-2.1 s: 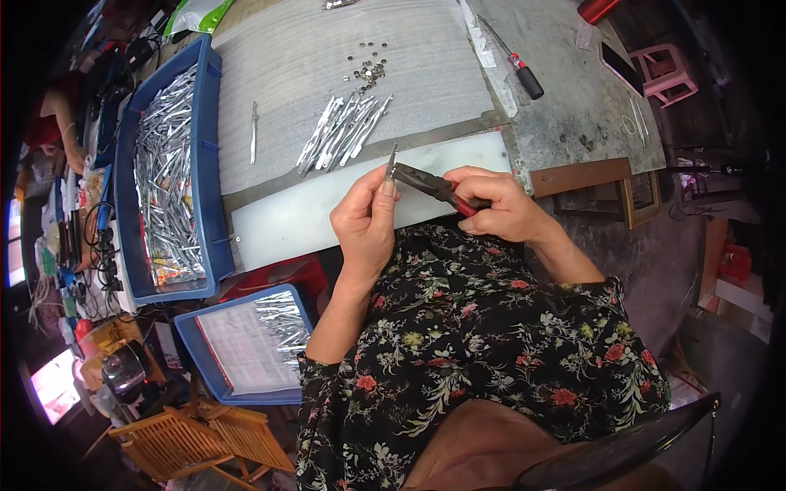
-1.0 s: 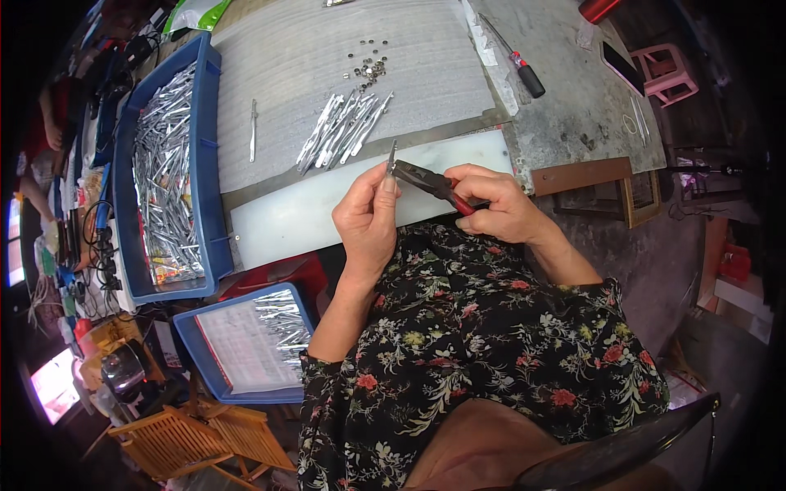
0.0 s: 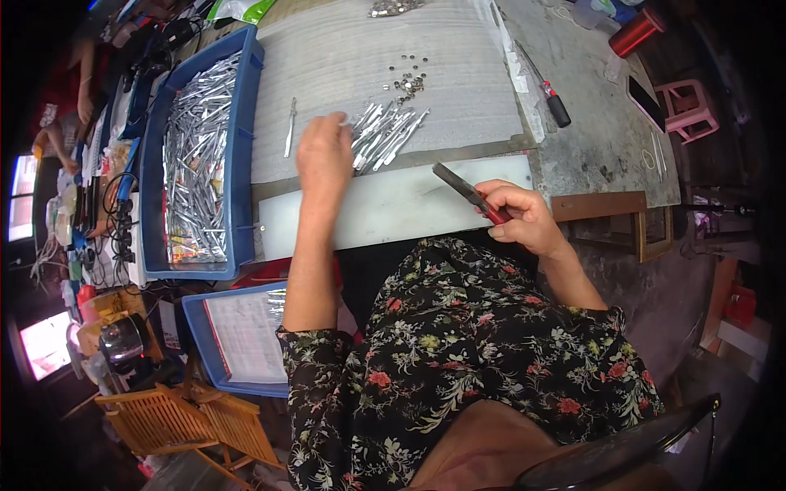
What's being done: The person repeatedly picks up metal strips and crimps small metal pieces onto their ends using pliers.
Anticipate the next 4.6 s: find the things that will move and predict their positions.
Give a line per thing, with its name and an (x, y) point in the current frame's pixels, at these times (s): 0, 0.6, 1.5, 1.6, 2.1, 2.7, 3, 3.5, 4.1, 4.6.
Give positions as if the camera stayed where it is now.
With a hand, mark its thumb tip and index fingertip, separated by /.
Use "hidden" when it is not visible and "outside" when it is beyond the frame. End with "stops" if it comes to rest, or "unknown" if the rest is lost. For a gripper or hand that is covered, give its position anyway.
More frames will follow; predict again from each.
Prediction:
thin silver metal strip: (291, 126) (302, 114) (420, 172) (419, 172) (430, 175) (421, 174) (422, 175) (425, 176) stops
left hand: (349, 130)/(348, 119) (299, 125)/(297, 127) (415, 185)/(418, 166) (415, 185)/(416, 166) (426, 189)/(423, 168) (418, 190)/(417, 167) unknown

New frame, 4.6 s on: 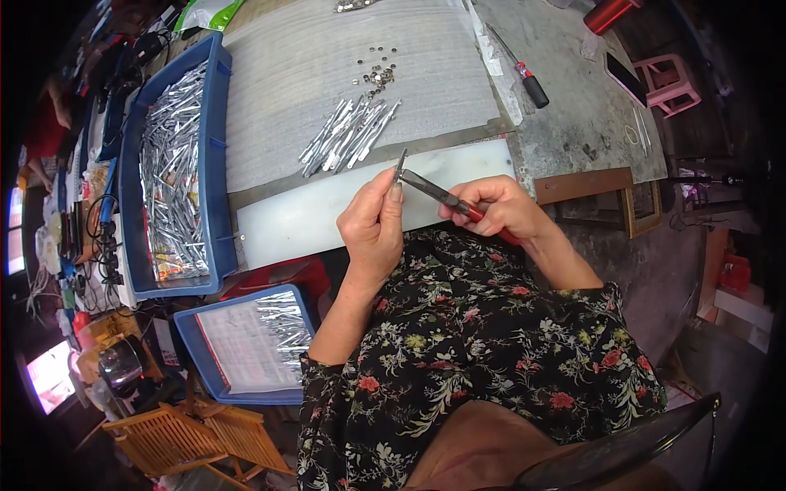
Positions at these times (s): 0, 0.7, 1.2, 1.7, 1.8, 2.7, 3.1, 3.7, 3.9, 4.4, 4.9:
red-handled pliers: (451, 201) (447, 194) (446, 197) (445, 192) (445, 192) (479, 165) stops
thin silver metal strip: (398, 174) (394, 171) (393, 170) (390, 170) (391, 170) (312, 125) hidden hidden hidden hidden hidden
left hand: (395, 187)/(392, 165) (393, 185)/(390, 165) (389, 184)/(384, 163) (390, 184)/(389, 163) (391, 184)/(390, 163) (317, 131)/(308, 119) (351, 143)/(326, 117) (342, 144)/(325, 115) (343, 143)/(327, 118) (344, 145)/(331, 117) (335, 148)/(321, 114)
right hand: (478, 232)/(474, 220) (467, 233)/(469, 215) (470, 233)/(468, 220) (467, 229)/(465, 210) (467, 229)/(466, 211) (491, 202)/(495, 188) stops

